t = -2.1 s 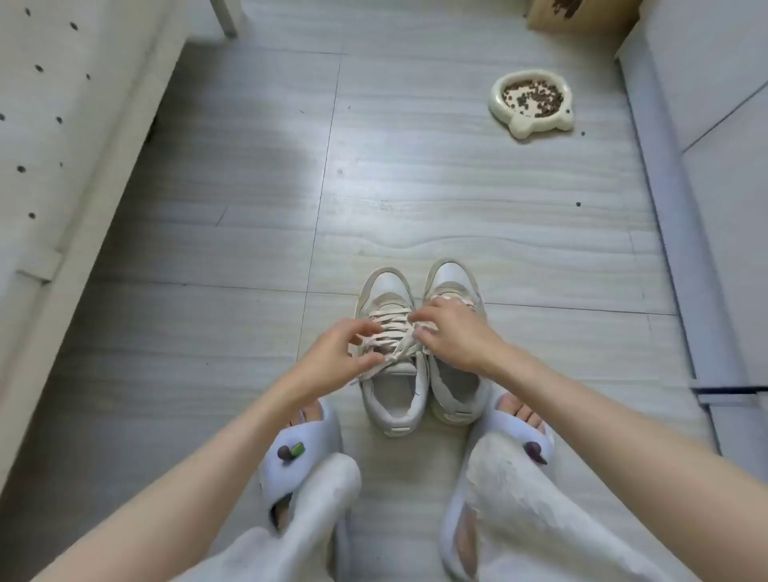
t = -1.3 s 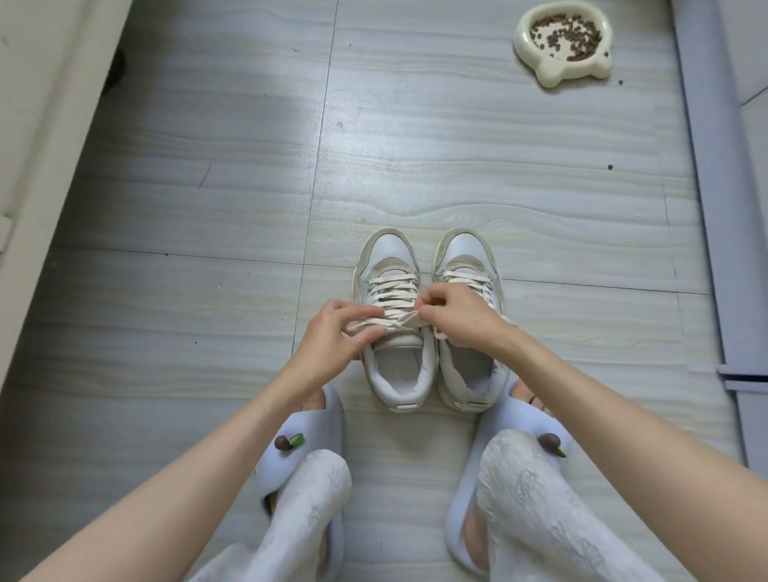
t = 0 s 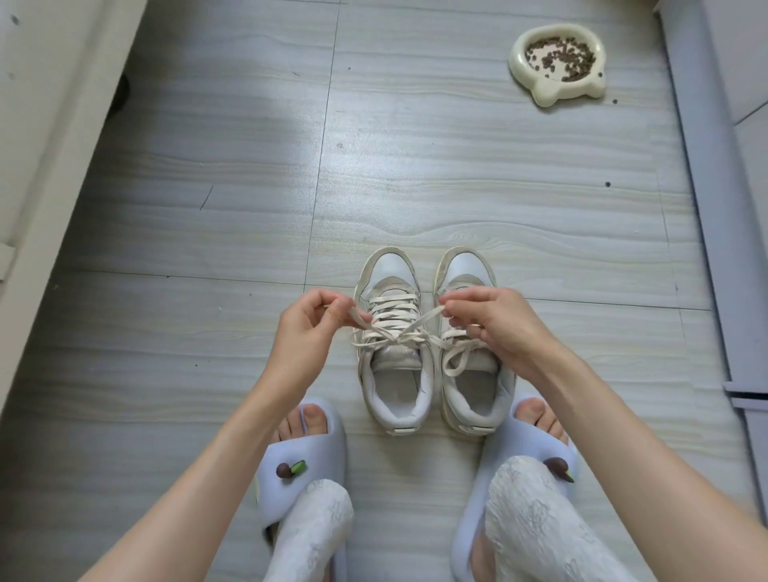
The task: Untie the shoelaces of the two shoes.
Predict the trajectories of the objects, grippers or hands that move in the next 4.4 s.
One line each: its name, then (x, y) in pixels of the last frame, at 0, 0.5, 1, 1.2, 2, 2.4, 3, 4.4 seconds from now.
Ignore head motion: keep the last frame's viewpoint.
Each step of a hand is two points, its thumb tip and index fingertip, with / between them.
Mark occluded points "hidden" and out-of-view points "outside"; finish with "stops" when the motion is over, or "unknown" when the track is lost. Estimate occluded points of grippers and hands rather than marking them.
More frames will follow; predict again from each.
flat white shoelace: (395, 329) (402, 315) (398, 319) (396, 321) (393, 319) (390, 333) (386, 329) (383, 320)
left hand: (346, 295)/(353, 307) (243, 205)/(267, 209) (397, 341)/(392, 336) (395, 339)/(390, 346) (274, 274)/(267, 263) (304, 330)/(310, 321) (352, 341)/(359, 337) (338, 293)/(339, 301)
right hand: (442, 311)/(436, 303) (522, 202)/(525, 183) (409, 340)/(404, 319) (401, 344)/(395, 322) (448, 268)/(449, 279) (416, 338)/(427, 360) (400, 359)/(397, 341) (398, 366)/(405, 334)

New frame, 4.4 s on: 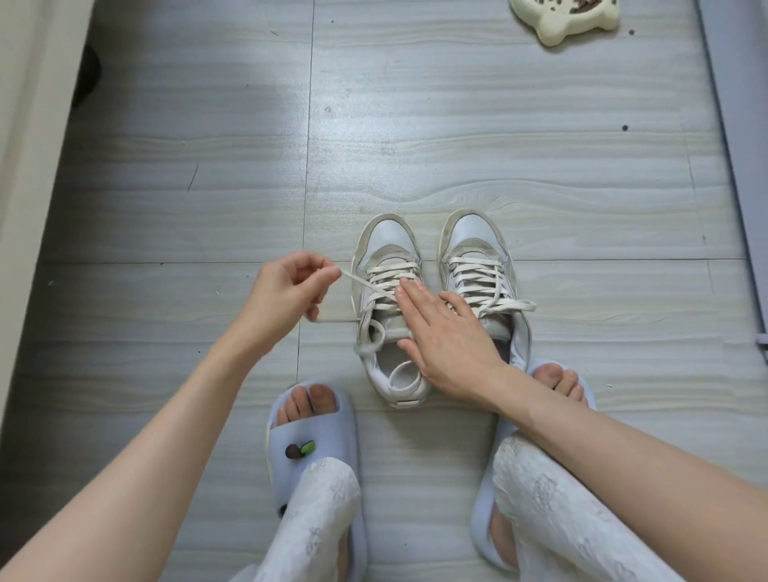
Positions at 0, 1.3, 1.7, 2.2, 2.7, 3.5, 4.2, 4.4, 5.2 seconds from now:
left hand: (334, 267)/(335, 275) (296, 254)/(300, 264) (365, 318)/(358, 303) (372, 328)/(367, 321) (375, 332)/(369, 319) (374, 330)/(365, 316) (370, 329)/(359, 320) (370, 329)/(359, 320) (369, 309)/(369, 291)
right hand: (404, 340)/(410, 306) (411, 351)/(409, 304) (426, 300)/(429, 297) (411, 268)/(417, 284) (425, 320)/(424, 309) (419, 286)/(431, 301) (462, 259)/(478, 237) (426, 298)/(422, 292) (419, 277)/(449, 313)

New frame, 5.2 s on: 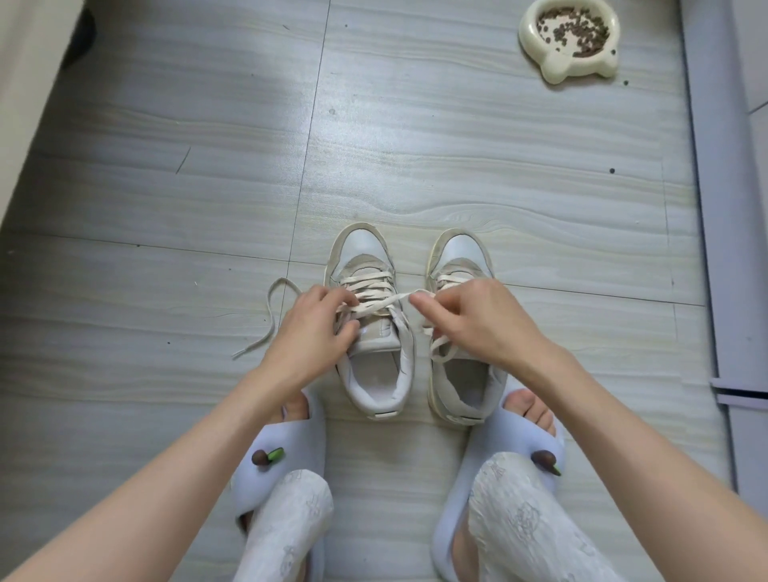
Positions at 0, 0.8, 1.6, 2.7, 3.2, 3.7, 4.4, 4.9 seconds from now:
white and beige sneaker: (372, 322) (368, 319) (366, 326) (365, 327) (364, 327) (364, 327) (373, 339) (373, 340)
flat white shoelace: (374, 300) (370, 330) (365, 313) (354, 306) (357, 310) (359, 305) (365, 311) (372, 311)
left hand: (354, 318)/(356, 299) (374, 392)/(366, 407) (367, 278)/(361, 258) (309, 297)/(313, 301) (334, 322)/(341, 321) (334, 309)/(326, 308) (347, 329)/(352, 319) (348, 334)/(355, 323)
right hand: (409, 292)/(434, 331) (376, 370)/(389, 392) (381, 328)/(380, 283) (382, 330)/(379, 289) (383, 328)/(381, 287) (385, 315)/(384, 298) (388, 286)/(385, 295) (406, 308)/(418, 331)

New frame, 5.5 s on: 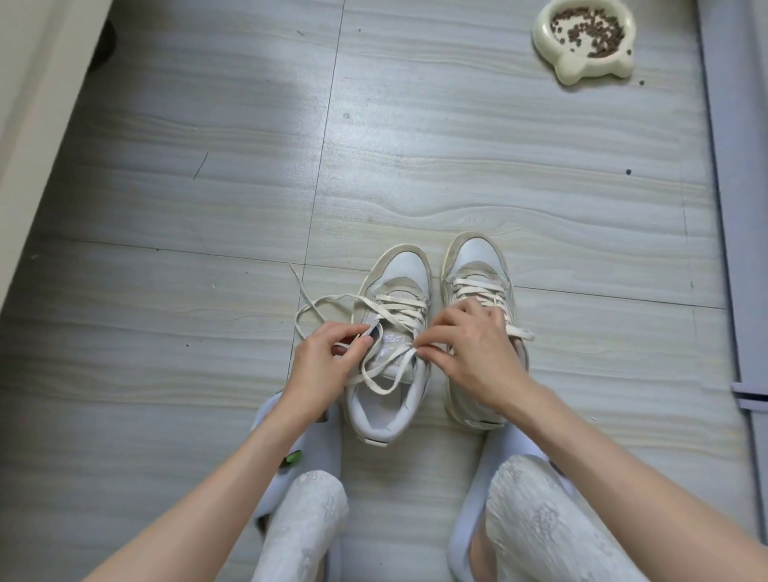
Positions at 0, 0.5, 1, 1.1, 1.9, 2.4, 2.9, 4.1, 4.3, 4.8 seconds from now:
flat white shoelace: (389, 324) (399, 314) (398, 312) (397, 312) (398, 312) (402, 316) (396, 349) (389, 338) (390, 335) (384, 323)
left hand: (365, 336)/(371, 328) (365, 336)/(371, 328) (366, 334)/(373, 328) (365, 335)/(372, 328) (393, 319)/(369, 328) (389, 353)/(354, 380) (384, 418)/(396, 432) (368, 335)/(372, 328) (376, 325)/(376, 327) (357, 332)/(358, 317)
right hand: (413, 348)/(413, 346) (480, 276)/(481, 256) (466, 300)/(452, 306) (508, 280)/(488, 282) (432, 308)/(429, 305) (424, 328)/(435, 339) (406, 414)/(392, 419) (413, 351)/(419, 314) stops

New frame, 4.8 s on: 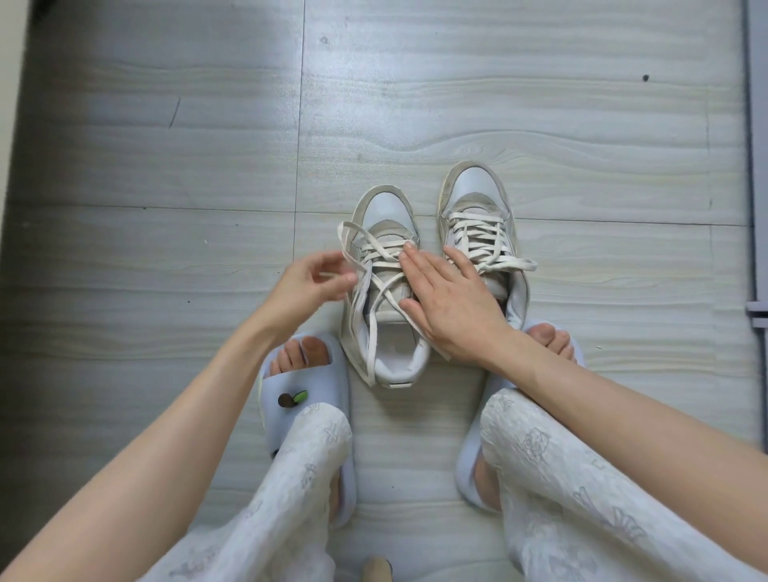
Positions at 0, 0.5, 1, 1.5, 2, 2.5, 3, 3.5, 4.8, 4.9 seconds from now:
flat white shoelace: (379, 264) (366, 253) (379, 264) (376, 259) (386, 264) (377, 260) (382, 264) (381, 261) (387, 261) (388, 260)
left hand: (353, 275)/(353, 260) (268, 193)/(276, 193) (362, 271)/(362, 268) (358, 271)/(364, 260) (342, 257)/(341, 253) (374, 281)/(368, 279) (370, 281)/(368, 280) stops
right hand: (405, 292)/(413, 254) (406, 292)/(413, 254) (407, 294)/(414, 256) (407, 296)/(415, 260) (413, 263)/(409, 261) (403, 248)/(408, 248) (407, 269)/(411, 266) (405, 244)/(403, 247) (435, 288)/(432, 280) (431, 273)/(431, 275)

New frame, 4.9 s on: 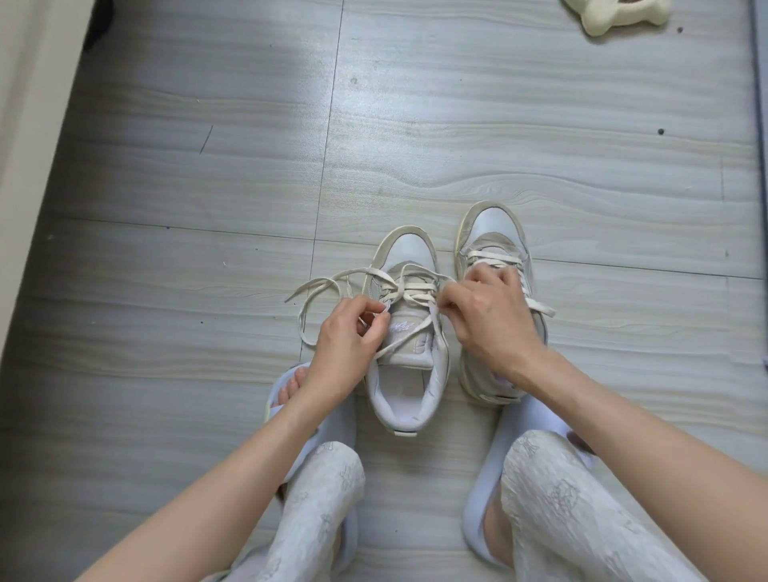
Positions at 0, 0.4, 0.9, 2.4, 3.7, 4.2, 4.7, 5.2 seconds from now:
flat white shoelace: (406, 294) (405, 290) (403, 291) (412, 280) (408, 323) (404, 308) (402, 306) (403, 301)
left hand: (384, 313)/(388, 317) (385, 313)/(386, 315) (383, 314)/(386, 315) (391, 308)/(396, 280) (405, 369)/(384, 387) (387, 295)/(385, 300) (385, 295)/(383, 300) (386, 281)/(385, 280)
right hand: (448, 310)/(448, 311) (482, 271)/(475, 257) (441, 306)/(441, 306) (451, 272)/(445, 242) (428, 350)/(412, 351) (422, 341)/(431, 306) (422, 336)/(433, 298) (423, 335)/(434, 294)

